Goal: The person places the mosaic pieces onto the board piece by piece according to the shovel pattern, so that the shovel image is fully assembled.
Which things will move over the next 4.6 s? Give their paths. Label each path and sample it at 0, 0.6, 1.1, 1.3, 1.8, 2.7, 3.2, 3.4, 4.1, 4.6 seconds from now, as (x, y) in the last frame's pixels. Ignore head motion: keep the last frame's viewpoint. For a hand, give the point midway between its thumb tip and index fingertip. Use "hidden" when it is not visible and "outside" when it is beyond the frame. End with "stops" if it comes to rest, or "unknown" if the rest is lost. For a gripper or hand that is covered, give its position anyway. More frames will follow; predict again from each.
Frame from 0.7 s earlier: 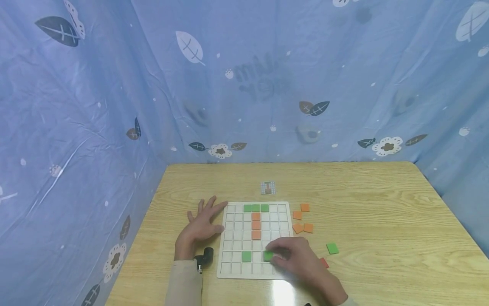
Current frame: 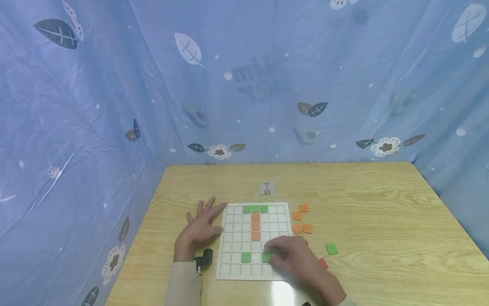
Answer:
orange square tile: (304, 207) (304, 207) (304, 207) (304, 207) (304, 208) (307, 208) (296, 216) (286, 224) (265, 237) (258, 244)
right hand: (270, 255) (304, 212) (307, 202) (306, 204) (306, 208) (311, 208) (300, 218) (290, 226) (269, 239) (260, 244)

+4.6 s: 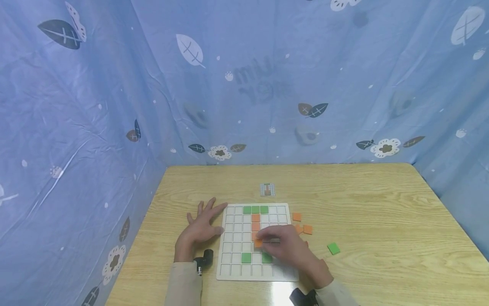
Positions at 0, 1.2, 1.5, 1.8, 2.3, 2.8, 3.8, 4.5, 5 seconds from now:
right hand: (260, 245) (257, 248) (262, 245) (274, 238) (303, 229) (319, 227) (311, 230) stops

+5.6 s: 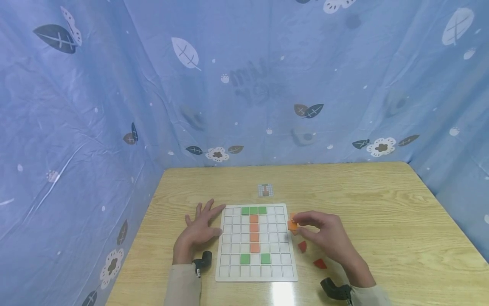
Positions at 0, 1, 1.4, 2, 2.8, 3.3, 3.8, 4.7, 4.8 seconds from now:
orange square tile: (293, 225) (257, 235) (248, 244) (246, 248) stops
right hand: (296, 227) (260, 237) (250, 245) (246, 248) (244, 248) (269, 225) (295, 211) (302, 215) (301, 215)

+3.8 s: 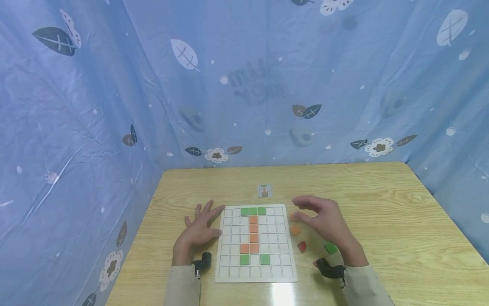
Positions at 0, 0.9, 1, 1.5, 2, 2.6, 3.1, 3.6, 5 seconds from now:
orange square tile: (293, 217) (293, 217) (293, 217) (293, 217) (294, 218) (295, 215) (295, 212) (292, 220) (269, 244)
right hand: (294, 211) (301, 215) (300, 215) (298, 217) (298, 218) (299, 216) (299, 215) (297, 222) (273, 246)

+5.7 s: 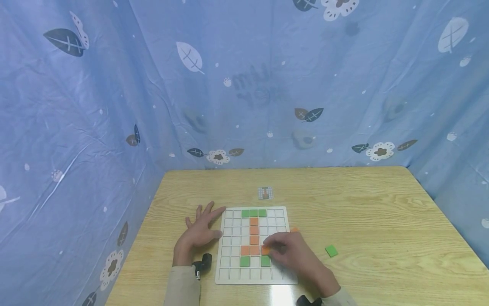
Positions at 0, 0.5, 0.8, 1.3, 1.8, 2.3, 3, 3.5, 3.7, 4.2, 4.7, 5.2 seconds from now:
orange square tile: (295, 229) (295, 229) (295, 229) (295, 229) (295, 229) (295, 229) (296, 232) (295, 233) (295, 233) (296, 228) (291, 231) (272, 244)
right hand: (268, 252) (267, 251) (272, 244) (293, 224) (296, 226) (297, 231) (298, 233) (297, 234) (296, 234) (298, 230) (294, 234) (277, 245)

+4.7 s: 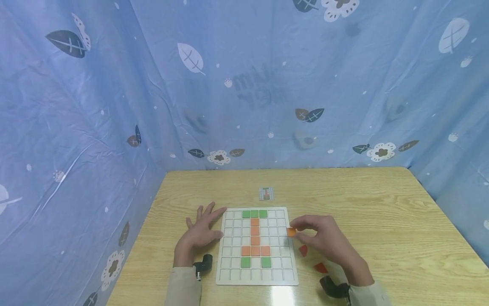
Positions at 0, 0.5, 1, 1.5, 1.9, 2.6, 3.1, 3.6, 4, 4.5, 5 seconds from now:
orange square tile: (291, 232) (273, 244) (261, 256) (257, 262) stops
right hand: (295, 234) (277, 246) (264, 258) (257, 264) (256, 264) (258, 262) (284, 249) (315, 247) (329, 248) (333, 253) (336, 254)

